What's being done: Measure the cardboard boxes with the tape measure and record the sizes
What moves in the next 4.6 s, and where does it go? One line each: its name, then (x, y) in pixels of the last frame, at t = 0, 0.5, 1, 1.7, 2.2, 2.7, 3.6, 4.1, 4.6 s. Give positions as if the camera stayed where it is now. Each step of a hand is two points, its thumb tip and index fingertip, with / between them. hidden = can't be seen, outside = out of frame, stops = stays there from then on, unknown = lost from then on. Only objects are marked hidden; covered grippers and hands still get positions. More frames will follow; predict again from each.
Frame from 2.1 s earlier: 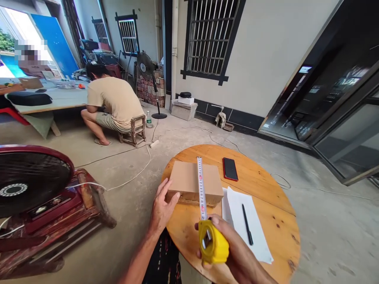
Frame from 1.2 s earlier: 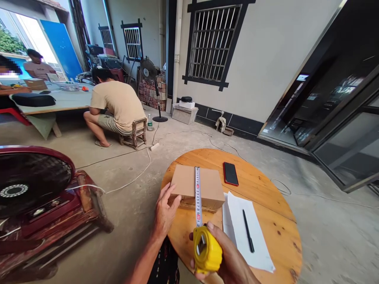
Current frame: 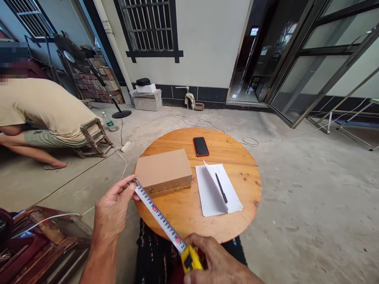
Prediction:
yellow tape measure: (191, 260) (185, 235) (165, 170) (161, 164) stops
black pen: (221, 188) (221, 188) (221, 188) (221, 188) (220, 183) (220, 182) (234, 182) (254, 172) (243, 170)
left hand: (134, 183)/(133, 176) (164, 208)/(165, 201) (155, 218)/(161, 212) (206, 209)/(212, 202) (207, 204)/(206, 192) (202, 198)/(203, 187) (198, 198)/(202, 190) (198, 196)/(207, 191) (207, 194)/(215, 190)
right hand: outside/(185, 257) (176, 259)/(180, 213) (160, 183)/(164, 164) (229, 182)/(228, 187) (224, 190)/(225, 195) (225, 189)/(226, 195) (236, 188)/(235, 187) (252, 175)/(250, 172) (239, 169)/(234, 169)

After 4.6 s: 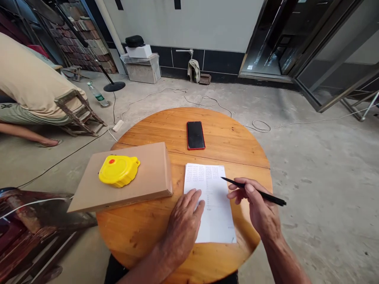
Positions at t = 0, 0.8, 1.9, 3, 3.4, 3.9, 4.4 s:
black pen: (253, 191) (222, 177) (218, 177) (220, 177) stops
left hand: (193, 211)/(205, 203) (209, 206)/(214, 194) (210, 203)/(214, 194) stops
right hand: (246, 185)/(238, 182) (214, 177)/(214, 183) (213, 178)/(211, 184) (214, 177)/(213, 183) stops

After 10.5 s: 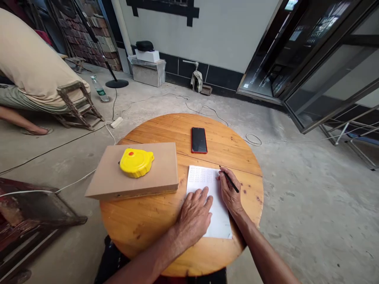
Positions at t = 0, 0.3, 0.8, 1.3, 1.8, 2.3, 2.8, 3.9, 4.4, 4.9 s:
black pen: (229, 179) (226, 182) (225, 193) (215, 191) (216, 193) (216, 193) (218, 187) (220, 191) (220, 192) (219, 187)
left hand: (210, 212)/(213, 198) (201, 228)/(203, 209) (200, 229)/(202, 211) unknown
right hand: (223, 174)/(220, 169) (221, 176)/(218, 170) (227, 196)/(218, 182) (225, 191)/(214, 182) (236, 235)/(223, 230) (244, 252)/(231, 243) (218, 194)/(219, 187) (225, 193)/(224, 188) (229, 196)/(228, 191) (224, 197)/(224, 191)

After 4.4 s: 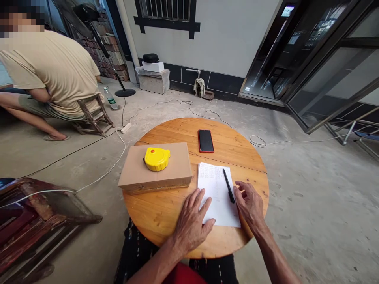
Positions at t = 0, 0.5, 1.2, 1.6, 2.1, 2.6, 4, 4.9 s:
brown cardboard box: (156, 167) (156, 167) (156, 167) (156, 167) (156, 167) (156, 167) (156, 167) (162, 192)
yellow tape measure: (157, 159) (157, 159) (157, 159) (157, 159) (157, 159) (157, 159) (157, 159) (216, 185)
black pen: (229, 186) (227, 181) (227, 179) (227, 177) (230, 176) (221, 176) (210, 168) hidden
left hand: (210, 219)/(212, 200) (210, 219)/(211, 200) (212, 219)/(211, 201) (210, 218)/(211, 201) (209, 218)/(210, 200) (209, 217)/(210, 200) (140, 216)/(138, 199) (131, 209)/(118, 194)
right hand: (237, 188)/(235, 185) (233, 190)/(232, 186) (231, 188)/(230, 183) (230, 185)/(229, 181) (234, 184)/(232, 180) (226, 184)/(224, 179) (207, 174)/(205, 170) (220, 183)/(214, 176)

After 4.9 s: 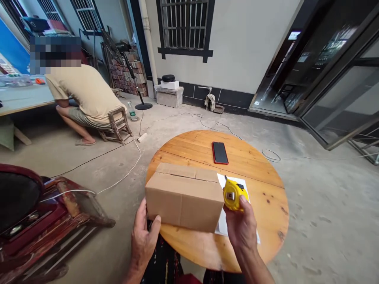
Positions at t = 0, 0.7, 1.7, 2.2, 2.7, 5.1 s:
brown cardboard box: (185, 197) (188, 188) (188, 188) (183, 192) (184, 187) (181, 184)
yellow tape measure: (235, 195) (245, 243) outside (262, 206) hidden hidden
left hand: (156, 212)/(144, 197) (187, 250)/(190, 239) (166, 236)/(159, 249) (181, 214)/(185, 202) (180, 199)/(182, 193) (173, 193)/(178, 183)
right hand: (239, 193)/(233, 186) (253, 271)/(236, 219) unknown

